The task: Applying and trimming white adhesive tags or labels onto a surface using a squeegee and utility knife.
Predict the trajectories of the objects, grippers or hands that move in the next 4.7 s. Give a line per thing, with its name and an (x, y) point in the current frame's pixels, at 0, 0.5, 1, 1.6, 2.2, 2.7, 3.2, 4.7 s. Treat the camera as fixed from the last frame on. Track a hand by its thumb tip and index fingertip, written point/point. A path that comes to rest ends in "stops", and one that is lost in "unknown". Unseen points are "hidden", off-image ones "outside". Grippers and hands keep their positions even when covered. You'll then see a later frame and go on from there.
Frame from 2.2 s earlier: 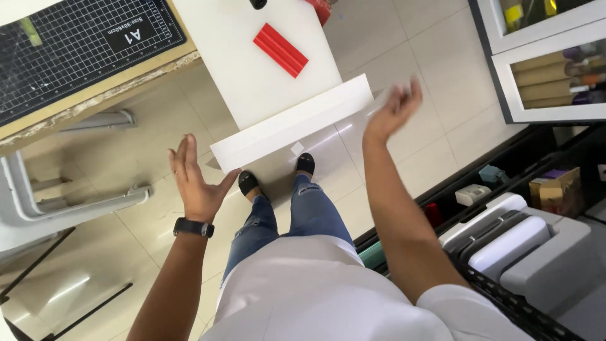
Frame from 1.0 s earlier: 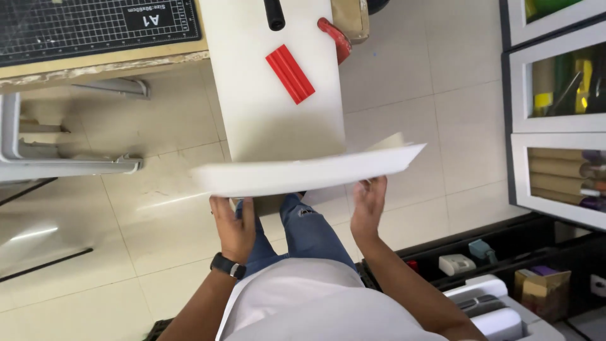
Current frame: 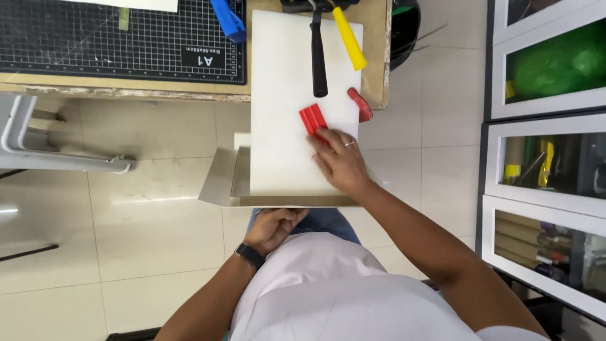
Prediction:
white folded cardboard box blank: (282, 197) (305, 198) (313, 193) (322, 189) (320, 188) (319, 190) (313, 191) (307, 209)
small yellow-handled roller: (339, 15) (349, 15) outside outside outside outside outside (370, 152)
left hand: (296, 217)/(298, 196) (316, 187)/(308, 190) (342, 187)/(315, 188) (345, 189)/(317, 184) (344, 189)/(314, 183) (343, 191)/(307, 185) (338, 192)/(311, 187) (300, 204)/(297, 204)
right hand: (313, 156)/(307, 138) (350, 48)/(371, 12) outside outside outside outside outside (394, 162)/(386, 152)

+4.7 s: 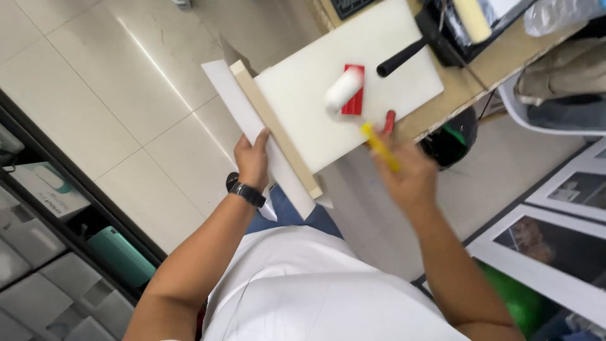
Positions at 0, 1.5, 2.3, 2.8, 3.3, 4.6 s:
small yellow-handled roller: (365, 128) (321, 210) (309, 193) (300, 188) (287, 169) (245, 109)
right hand: (372, 150)/(376, 137) (330, 231)/(327, 214) (317, 215)/(313, 197) (307, 211)/(303, 191) (294, 193)/(293, 172) (254, 132)/(252, 110)

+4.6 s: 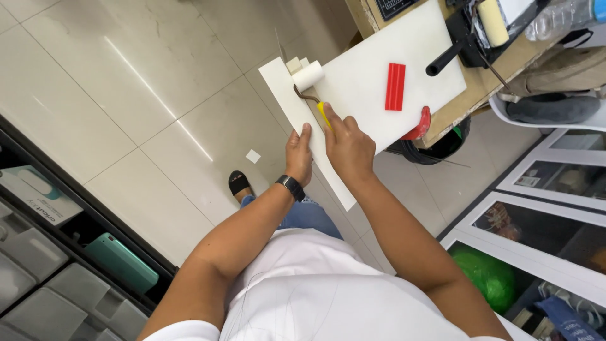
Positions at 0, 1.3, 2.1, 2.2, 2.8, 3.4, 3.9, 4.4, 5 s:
white folded cardboard box blank: (309, 131) (304, 122) (306, 125) (307, 124) (308, 122) (315, 124) (324, 123) (335, 130) (334, 128)
small yellow-handled roller: (320, 104) (313, 89) (334, 127) (342, 139) (325, 106) (395, 191) (512, 125) (522, 53) (485, 49)
left hand: (306, 128)/(312, 129) (302, 120)/(309, 120) (302, 120)/(311, 120) (301, 120)/(309, 119) (301, 123)/(306, 121) (311, 119)/(319, 122) (330, 128)/(316, 144) (352, 136)/(336, 127) (324, 159)/(297, 148)
right hand: (328, 127)/(327, 106) (322, 113)/(321, 92) (341, 153)/(341, 132) (349, 164)/(348, 143) (331, 133)/(332, 111) (401, 216)/(406, 196) (513, 147)/(529, 132) (525, 75)/(537, 56) (483, 67)/(498, 50)

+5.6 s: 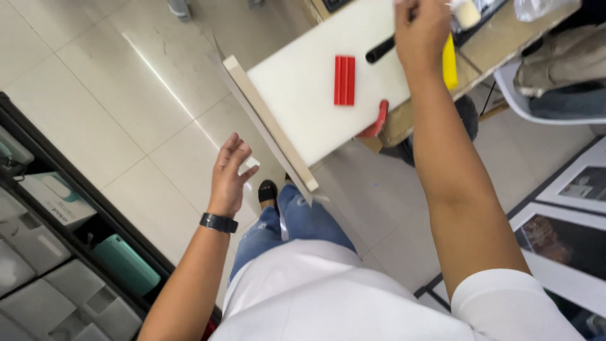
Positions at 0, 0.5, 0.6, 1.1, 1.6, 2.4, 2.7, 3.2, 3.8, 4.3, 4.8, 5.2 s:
blue utility knife: hidden hidden hidden (306, 46) (288, 95) (267, 91) (268, 96) (269, 99) (269, 106) (280, 122) (290, 140) (303, 156)
left hand: (244, 148)/(235, 134) (265, 110)/(252, 98) (263, 113)/(254, 107) (259, 118)/(254, 106) (259, 119)/(253, 105) (258, 113)/(247, 97) stops
right hand: outside/(412, 10) outside outside (311, 50)/(311, 33) (288, 101)/(294, 98) (271, 107)/(267, 82) (273, 112)/(268, 88) (275, 116)/(269, 90) (277, 125)/(271, 99) (288, 143)/(283, 118) (299, 160)/(295, 134) (310, 176)/(306, 151)

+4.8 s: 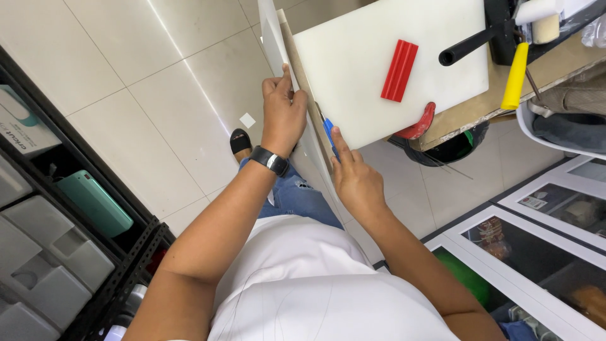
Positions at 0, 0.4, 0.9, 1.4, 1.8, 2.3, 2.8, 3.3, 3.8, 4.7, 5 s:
blue utility knife: (330, 134) (339, 155) (338, 154) (345, 167) (339, 121) (333, 120) (348, 110) (332, 86) (312, 74) stops
left hand: (296, 96)/(284, 68) (295, 95)/(284, 70) (296, 91)/(284, 63) (296, 91)/(286, 64) (296, 89)/(293, 63) (297, 90)/(288, 63) (295, 91)/(289, 60) (295, 90)/(297, 68) (297, 91)/(285, 64) stops
right hand: (335, 159)/(337, 129) (343, 179)/(344, 150) (343, 180)/(344, 152) (349, 192)/(350, 163) (341, 145)/(346, 113) (335, 144)/(339, 113) (347, 138)/(354, 107) (332, 113)/(340, 80) (313, 100)/(319, 66) (313, 101)/(319, 68) (313, 100)/(314, 67)

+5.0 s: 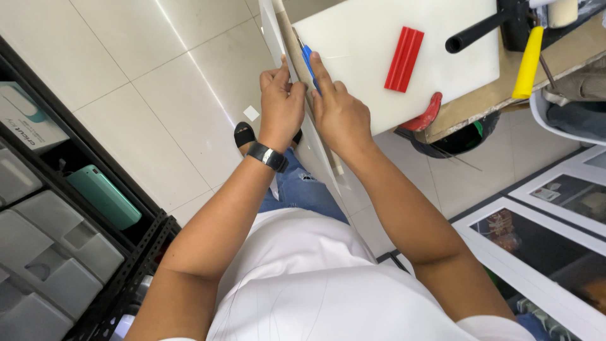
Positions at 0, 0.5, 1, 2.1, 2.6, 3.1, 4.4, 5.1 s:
white folded cardboard box blank: (303, 93) (302, 94) (304, 93) (299, 101) (301, 94) (284, 65) (315, 84) (315, 82)
blue utility knife: (310, 64) (381, 52) outside hidden hidden hidden hidden hidden
red plastic squeegee: (404, 59) (404, 59) (404, 59) (404, 59) (404, 59) (404, 59) (282, 118) (290, 120)
left hand: (296, 83)/(287, 53) (293, 84)/(287, 56) (296, 84)/(304, 71) (289, 88)/(280, 73) (297, 85)/(286, 63) (281, 99)/(285, 60) (317, 97)/(320, 87) (323, 81)/(340, 79)
right hand: (314, 93)/(314, 58) (376, 77)/(391, 40) outside unknown

